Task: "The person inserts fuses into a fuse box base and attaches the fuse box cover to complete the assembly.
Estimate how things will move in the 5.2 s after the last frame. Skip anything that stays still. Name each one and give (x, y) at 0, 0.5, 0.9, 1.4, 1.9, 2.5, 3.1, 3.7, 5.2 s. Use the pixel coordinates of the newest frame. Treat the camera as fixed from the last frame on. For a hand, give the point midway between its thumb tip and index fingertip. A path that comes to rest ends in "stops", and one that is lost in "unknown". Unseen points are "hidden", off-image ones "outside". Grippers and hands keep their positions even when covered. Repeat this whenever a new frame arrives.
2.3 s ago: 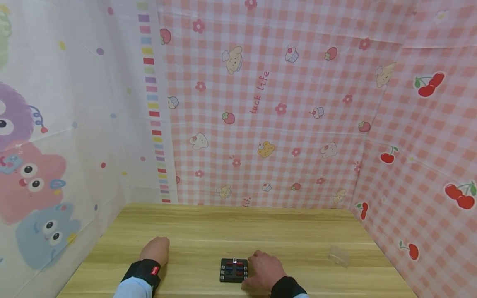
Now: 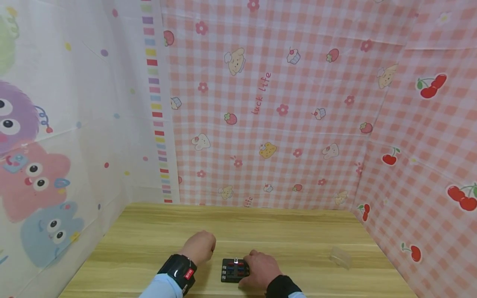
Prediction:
left hand: (211, 248) (217, 250) (221, 252) (227, 256) (229, 263) (229, 267) stops

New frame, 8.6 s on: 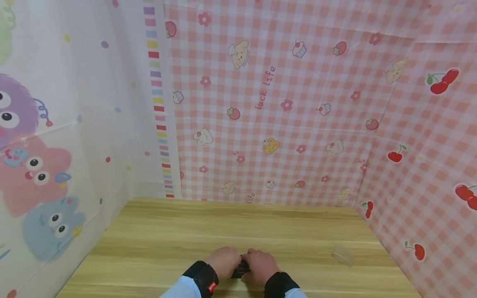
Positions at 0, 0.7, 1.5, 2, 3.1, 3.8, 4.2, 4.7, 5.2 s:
left hand: (233, 263) (232, 265) (231, 265) (230, 262) (227, 257) (225, 260) stops
right hand: (242, 264) (242, 264) (241, 263) (241, 262) (263, 250) (291, 246) (308, 242) (326, 244) (329, 244)

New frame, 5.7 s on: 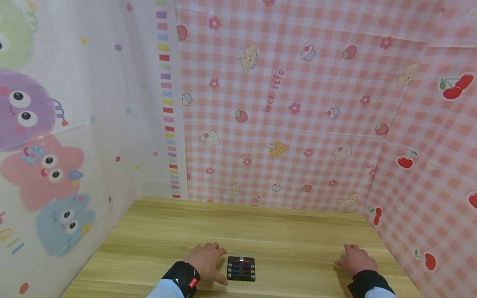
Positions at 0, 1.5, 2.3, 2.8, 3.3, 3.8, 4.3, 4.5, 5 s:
clear plastic fuse box cover: (344, 259) hidden (327, 260) (306, 256) (292, 255) (279, 254) (265, 255) (261, 256) (250, 261)

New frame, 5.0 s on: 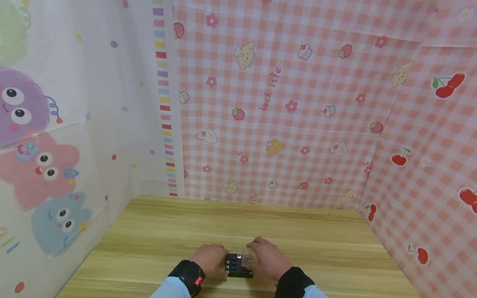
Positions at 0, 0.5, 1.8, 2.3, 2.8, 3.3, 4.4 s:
clear plastic fuse box cover: (248, 257) (241, 259) (237, 263) stops
right hand: (246, 252) (239, 255) (235, 259) stops

